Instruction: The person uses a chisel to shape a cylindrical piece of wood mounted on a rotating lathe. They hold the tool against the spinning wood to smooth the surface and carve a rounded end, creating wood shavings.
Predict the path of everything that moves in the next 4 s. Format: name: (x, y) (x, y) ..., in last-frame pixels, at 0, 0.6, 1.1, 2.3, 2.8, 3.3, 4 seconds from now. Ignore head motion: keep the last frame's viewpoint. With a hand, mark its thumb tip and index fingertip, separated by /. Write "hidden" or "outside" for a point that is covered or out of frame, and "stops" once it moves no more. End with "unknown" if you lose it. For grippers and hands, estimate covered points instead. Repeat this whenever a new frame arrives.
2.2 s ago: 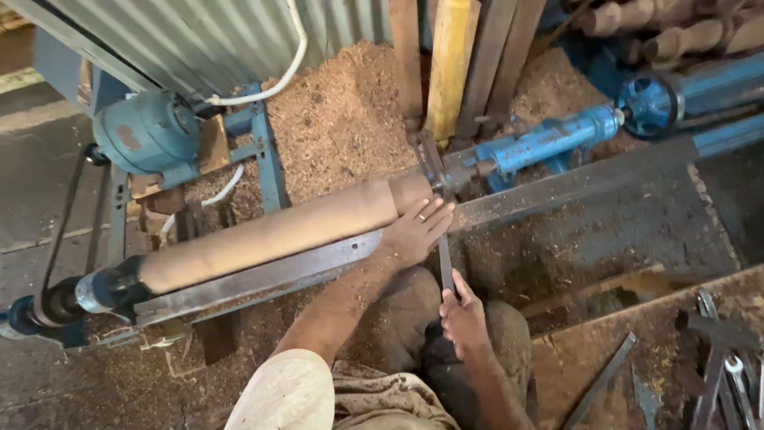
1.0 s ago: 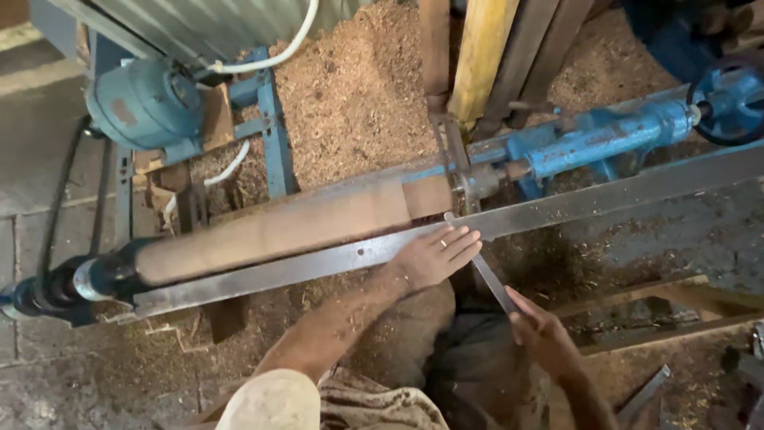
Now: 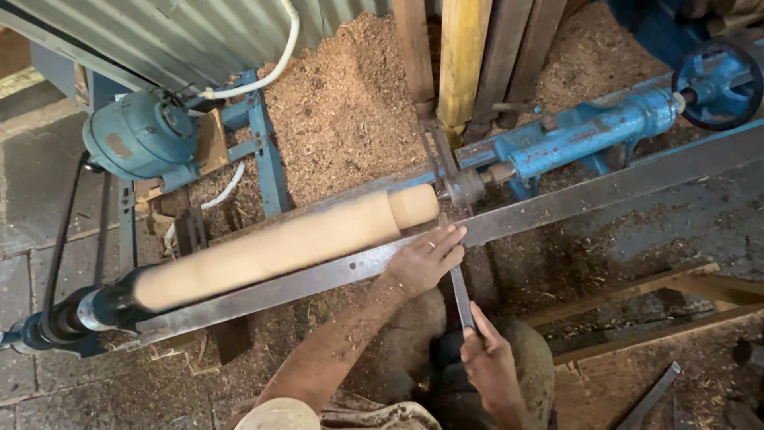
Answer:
long steel turning chisel: (461, 294) (462, 291) (465, 288) (424, 334) (446, 316) (439, 307) (432, 310)
left hand: (448, 262)/(456, 250) (446, 258)/(461, 238) (446, 257)/(462, 233) (446, 344)/(447, 316) (421, 310)/(432, 282) (418, 279)/(428, 263) (418, 279)/(430, 262)
right hand: (465, 333)/(467, 307) (464, 326)/(467, 301) (468, 323)/(471, 296) (445, 378)/(451, 346) (461, 358)/(455, 359) (450, 350)/(455, 316) (436, 349)/(446, 316)

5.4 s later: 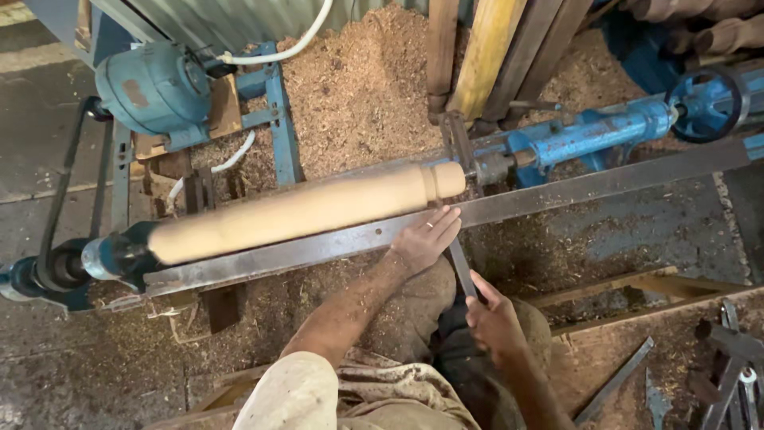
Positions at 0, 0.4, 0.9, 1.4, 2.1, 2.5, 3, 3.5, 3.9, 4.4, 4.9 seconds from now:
long steel turning chisel: (462, 268) (456, 269) (463, 267) (467, 263) (472, 261) (471, 259) (462, 263) (456, 264) (460, 262) (443, 321) (467, 263)
left hand: (445, 240)/(457, 221) (446, 241)/(458, 225) (446, 240)/(456, 222) (446, 241)/(459, 222) (448, 238)/(459, 219) (448, 236)/(459, 217) (447, 236)/(456, 218) (447, 239)/(458, 221) (444, 240)/(457, 220) (464, 338)/(455, 303) (467, 274)/(466, 261)
right hand: (467, 302)/(468, 275) (456, 306)/(462, 280) (468, 304)/(470, 274) (477, 300)/(477, 270) (485, 298)/(481, 270) (482, 295)/(481, 269) (470, 296)/(469, 272) (457, 295)/(461, 271) (470, 294)/(469, 269) (474, 337)/(464, 308) (473, 312)/(470, 317)

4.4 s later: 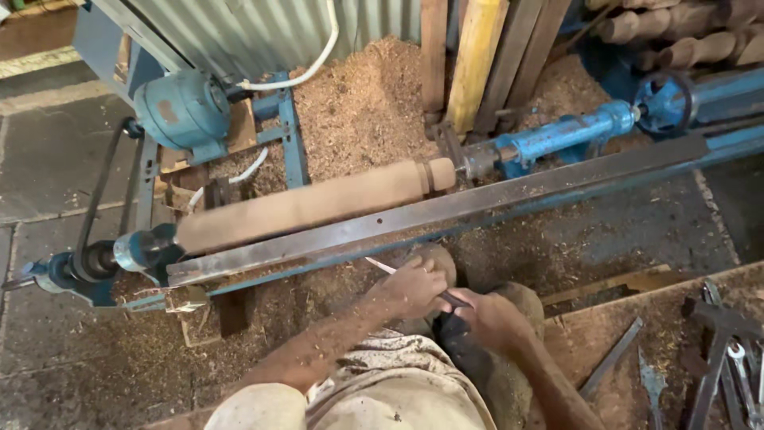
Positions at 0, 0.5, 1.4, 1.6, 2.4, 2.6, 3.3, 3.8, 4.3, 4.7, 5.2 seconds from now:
long steel turning chisel: (437, 293) (460, 248) (455, 249) (455, 249) (454, 246) (455, 246) (454, 236) stops
left hand: (456, 306)/(449, 278) (458, 249)/(457, 240) (441, 227)/(450, 211) (440, 225)/(449, 210) (441, 225)/(449, 210) (439, 224)/(451, 209) (472, 267)/(474, 259) stops
right hand: (466, 305)/(456, 281) (467, 291)/(465, 297) (460, 283)/(460, 262) (462, 279)/(463, 260) (460, 276)/(459, 255) (461, 276)/(460, 256) (462, 274)/(460, 268) (462, 272)/(459, 262) stops

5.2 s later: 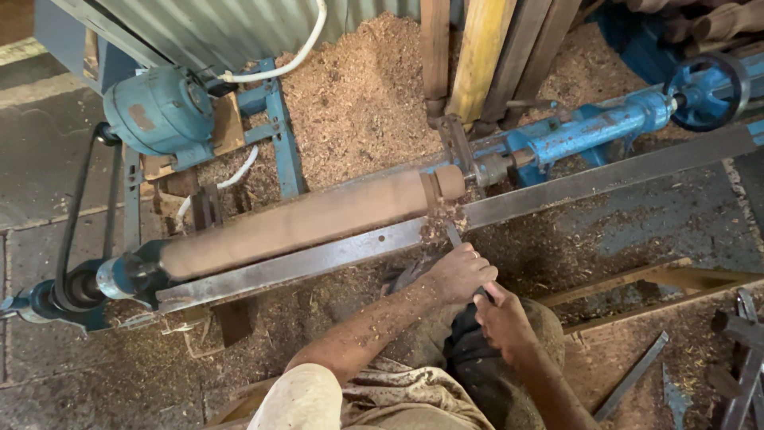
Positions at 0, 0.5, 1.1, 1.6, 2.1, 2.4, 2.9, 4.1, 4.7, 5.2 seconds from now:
long steel turning chisel: (462, 256) (462, 256) (461, 256) (522, 266) (466, 280) (462, 271) (463, 270) (455, 271) (462, 267) (465, 269)
left hand: (482, 288)/(484, 279) (483, 289)/(485, 280) (485, 291)/(485, 281) (471, 353)/(483, 328) (449, 274)/(471, 253) (448, 251)/(466, 234) (449, 249)/(462, 233) (450, 248)/(462, 234) (448, 245)/(462, 227) (447, 244)/(461, 226)
right hand: (476, 299)/(470, 283) (477, 300)/(474, 282) (476, 300)/(471, 287) (517, 315)/(524, 287) (469, 315)/(473, 289) (463, 310)/(470, 284) (468, 310)/(471, 281) (452, 313)/(461, 286) (470, 311)/(474, 283) (475, 308)/(476, 279)

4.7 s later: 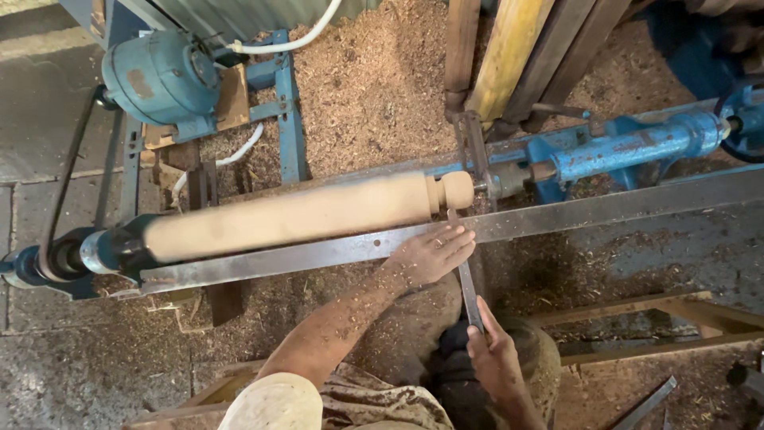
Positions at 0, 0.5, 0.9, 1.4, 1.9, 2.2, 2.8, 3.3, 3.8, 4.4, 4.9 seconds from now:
long steel turning chisel: (467, 284) (470, 288) (471, 286) (461, 292) (468, 289) (482, 283) (501, 282) (486, 285) (482, 282) (484, 276) (489, 274)
left hand: (455, 262)/(472, 244) (454, 259)/(472, 242) (455, 260)/(472, 242) (457, 265)/(471, 250) (462, 262)/(470, 249) (465, 261)/(479, 244) (482, 257)/(499, 240) (481, 256)/(495, 239) (482, 250)/(495, 234) (477, 244)/(496, 228) (481, 246)/(498, 227)
right hand: (470, 331)/(478, 301) (475, 331)/(480, 298) (476, 330)/(480, 297) (452, 335)/(467, 305) (472, 335)/(479, 303) (496, 332)/(499, 298) (512, 327)/(514, 295) (486, 330)/(490, 299) (479, 324)/(488, 297) (482, 317)/(490, 289) (488, 315)/(495, 285)

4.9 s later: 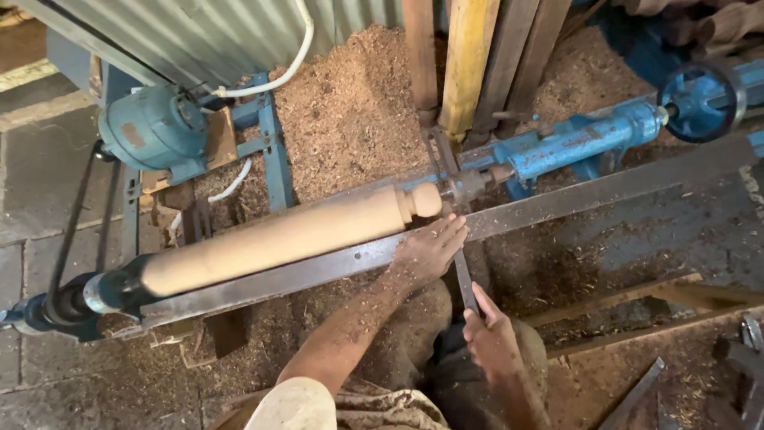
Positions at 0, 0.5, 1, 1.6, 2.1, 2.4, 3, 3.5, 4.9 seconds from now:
long steel turning chisel: (463, 275) (501, 278) (515, 316) (514, 378) hidden hidden hidden hidden hidden
flat steel skew chisel: (632, 395) (632, 395) (632, 395) (586, 367) (499, 292) (450, 280) (450, 273) stops
left hand: (449, 248)/(462, 228) (452, 343)/(462, 311) (397, 352)/(406, 334) (409, 375)/(416, 355) (409, 311)/(427, 286) (419, 273)/(442, 253) (419, 265)/(435, 241) stops
right hand: (465, 314)/(471, 285) (482, 329)/(496, 302) (508, 379)/(524, 356) (536, 426)/(543, 421) (496, 343)/(490, 340) (473, 311)/(465, 308) (471, 300)/(464, 275) stops

